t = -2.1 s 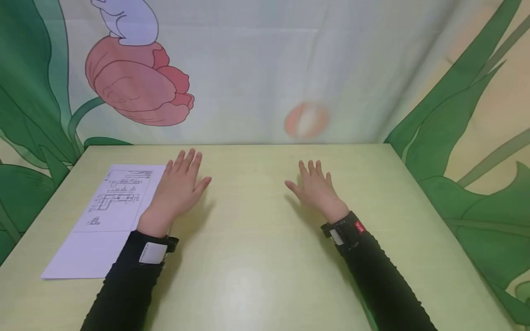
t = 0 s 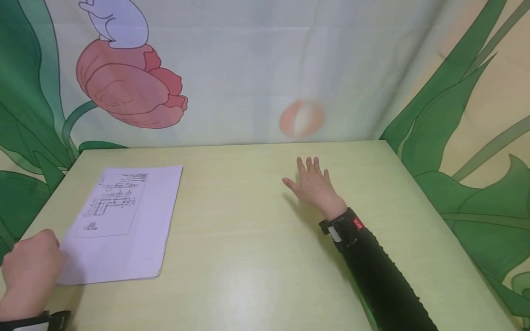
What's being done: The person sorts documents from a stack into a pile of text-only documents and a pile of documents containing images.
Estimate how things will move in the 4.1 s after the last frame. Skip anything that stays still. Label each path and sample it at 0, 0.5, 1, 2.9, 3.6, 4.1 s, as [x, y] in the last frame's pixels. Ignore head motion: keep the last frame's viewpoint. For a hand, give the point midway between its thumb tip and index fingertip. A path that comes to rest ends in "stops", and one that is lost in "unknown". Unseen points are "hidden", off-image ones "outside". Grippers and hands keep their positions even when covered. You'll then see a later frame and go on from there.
document with small drawing and half-blank page: [121, 222] [121, 223] [121, 224] [149, 200] [240, 176] [268, 188]

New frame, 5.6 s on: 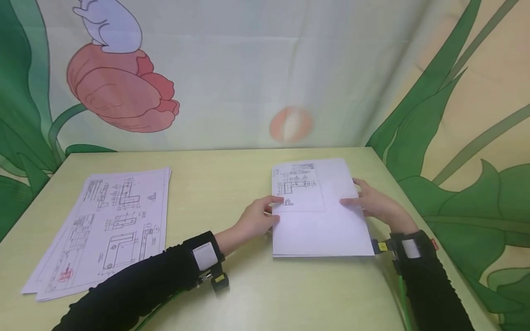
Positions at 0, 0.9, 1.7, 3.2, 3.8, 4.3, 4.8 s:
technical drawing sheet with red stamp at lower left: [115, 228] [115, 228] [115, 228] [115, 226] [114, 226] [106, 201] [166, 176]
left hand: [280, 207] [293, 226] [297, 236] [76, 256] [62, 253] [59, 234] [125, 208]
right hand: [340, 189] [340, 201] [312, 216] unknown

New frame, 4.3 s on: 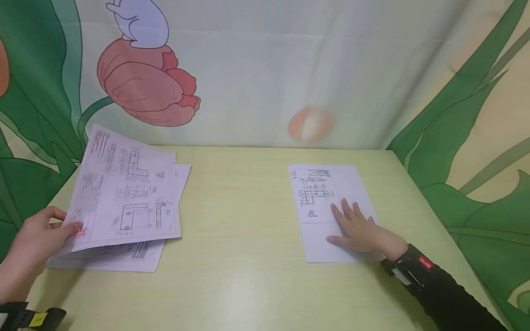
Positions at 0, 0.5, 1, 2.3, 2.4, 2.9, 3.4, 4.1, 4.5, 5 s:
technical drawing sheet with red stamp at lower left: [128, 191] [186, 170] [237, 175] [257, 211] stops
technical drawing sheet with red lines: [124, 255] [124, 255] [124, 255] [124, 255] [124, 255] [124, 255] [124, 255] [124, 255] [124, 255] [120, 220]
left hand: [84, 220] [146, 199] [195, 202] [224, 228] [224, 229] [225, 241] [226, 245] [186, 226] [109, 224] [90, 240]

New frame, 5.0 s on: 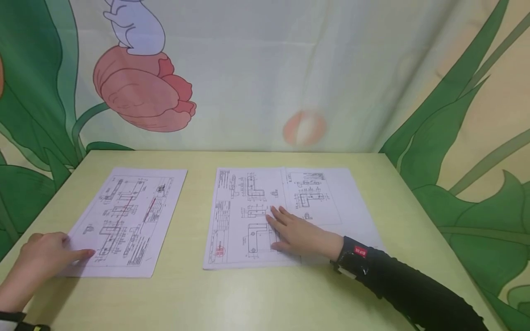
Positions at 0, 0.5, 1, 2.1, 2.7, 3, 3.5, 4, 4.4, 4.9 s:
technical drawing sheet with red lines: [120, 221] [120, 221] [125, 219] [178, 188] [233, 191] [263, 196] [308, 206] [322, 212] stops
left hand: [84, 247] [83, 239] [76, 233] [140, 210] [189, 208] [223, 208] [276, 221] [291, 230] [294, 236] [295, 237]

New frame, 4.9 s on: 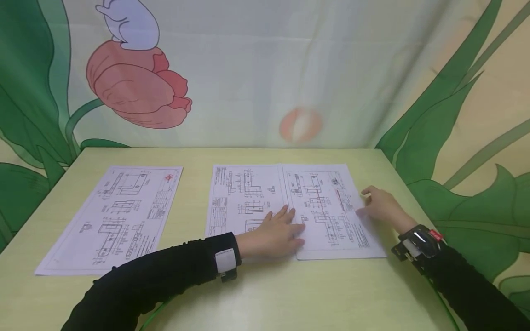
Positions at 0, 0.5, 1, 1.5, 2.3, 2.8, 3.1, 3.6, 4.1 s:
technical drawing sheet with red stamp at upper right: [116, 218] [116, 218] [116, 218] [116, 218] [120, 218] [123, 216] [125, 201] [166, 190] [215, 192]
left hand: [303, 231] [303, 232] [253, 205] [111, 227] [82, 239] [75, 227] [81, 224] [127, 213] [173, 208]
right hand: [356, 201] [319, 225] [318, 231] stops

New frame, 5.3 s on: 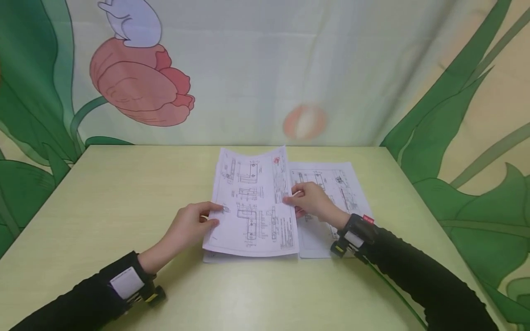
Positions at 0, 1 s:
left hand: [221, 213] [224, 228]

